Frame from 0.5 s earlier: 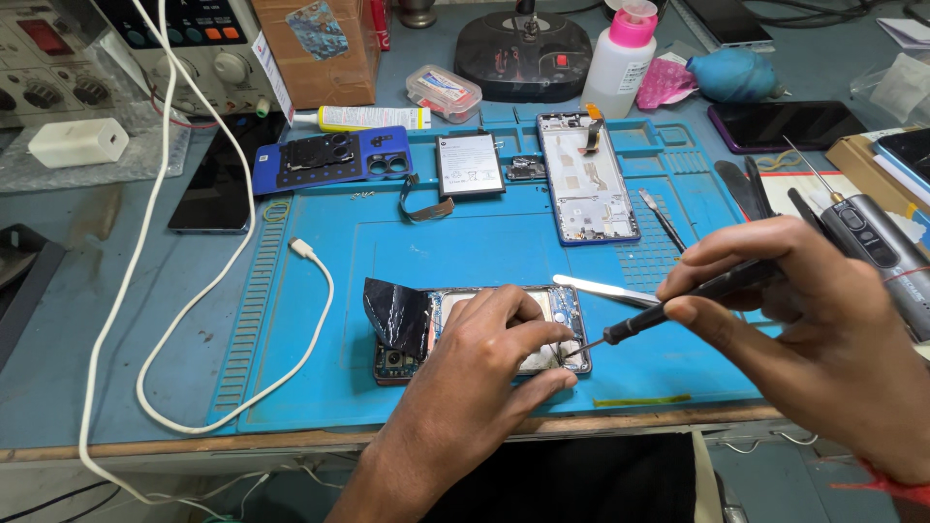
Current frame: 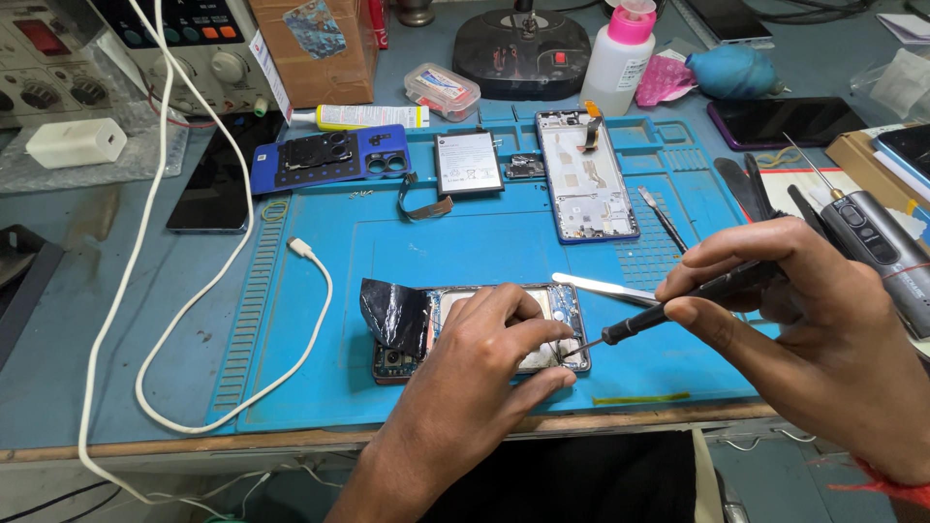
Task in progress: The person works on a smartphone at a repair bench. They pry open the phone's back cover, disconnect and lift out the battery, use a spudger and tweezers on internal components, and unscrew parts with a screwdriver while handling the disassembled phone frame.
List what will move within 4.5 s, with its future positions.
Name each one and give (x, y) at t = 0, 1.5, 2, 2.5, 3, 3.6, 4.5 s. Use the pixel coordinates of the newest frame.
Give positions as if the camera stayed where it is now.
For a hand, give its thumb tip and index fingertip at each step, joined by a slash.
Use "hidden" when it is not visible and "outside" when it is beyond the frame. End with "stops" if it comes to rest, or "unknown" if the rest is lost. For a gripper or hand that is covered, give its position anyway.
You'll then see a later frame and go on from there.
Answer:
black precision screwdriver: (676, 305) (707, 303) (709, 303) (708, 303) (707, 301) (702, 303) (700, 306)
left hand: (570, 384)/(569, 339) (560, 379)/(556, 371) (551, 352)/(548, 337) (537, 371)/(551, 356) (357, 155)/(353, 125) (367, 216)/(374, 204) (483, 390)/(508, 311)
right hand: (678, 314)/(694, 262) (733, 290)/(772, 248) (737, 290)/(775, 252) (734, 290)/(774, 255) (730, 291)/(769, 253) (725, 295)/(754, 256) (722, 296)/(747, 257)

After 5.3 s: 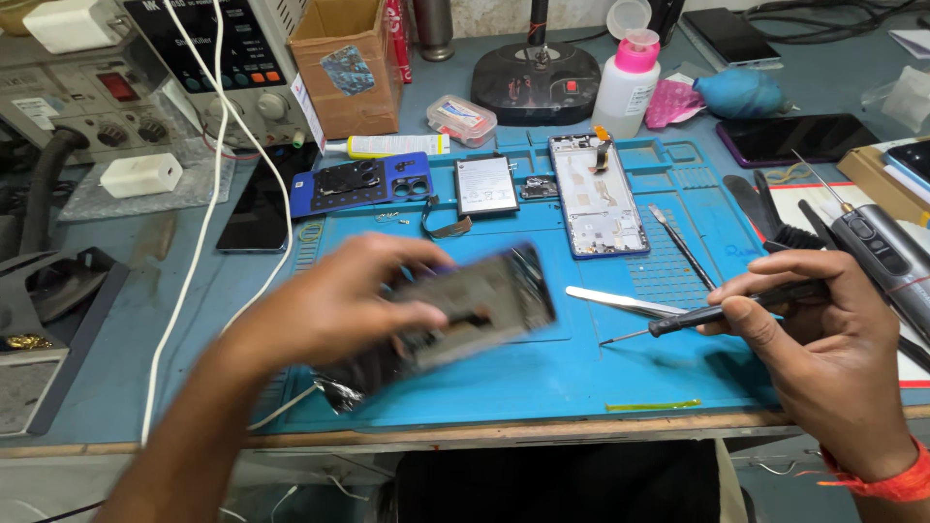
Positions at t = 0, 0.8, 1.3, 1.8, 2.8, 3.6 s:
opened smartphone frame with black film flap: (443, 323) (297, 226) (485, 328) (531, 367) (546, 370) (411, 302)
black precision screwdriver: (708, 314) (706, 315) (739, 295) (729, 295) (646, 324) (646, 324)
left hand: (435, 325)/(444, 285) (288, 246)/(315, 205) (464, 336)/(509, 271) (525, 366)/(552, 308) (534, 368)/(569, 315) (419, 291)/(429, 243)
right hand: (732, 303)/(756, 264) (731, 303)/(757, 265) (774, 285)/(813, 253) (754, 294)/(775, 279) (633, 357)/(618, 326) (565, 219)/(569, 196)

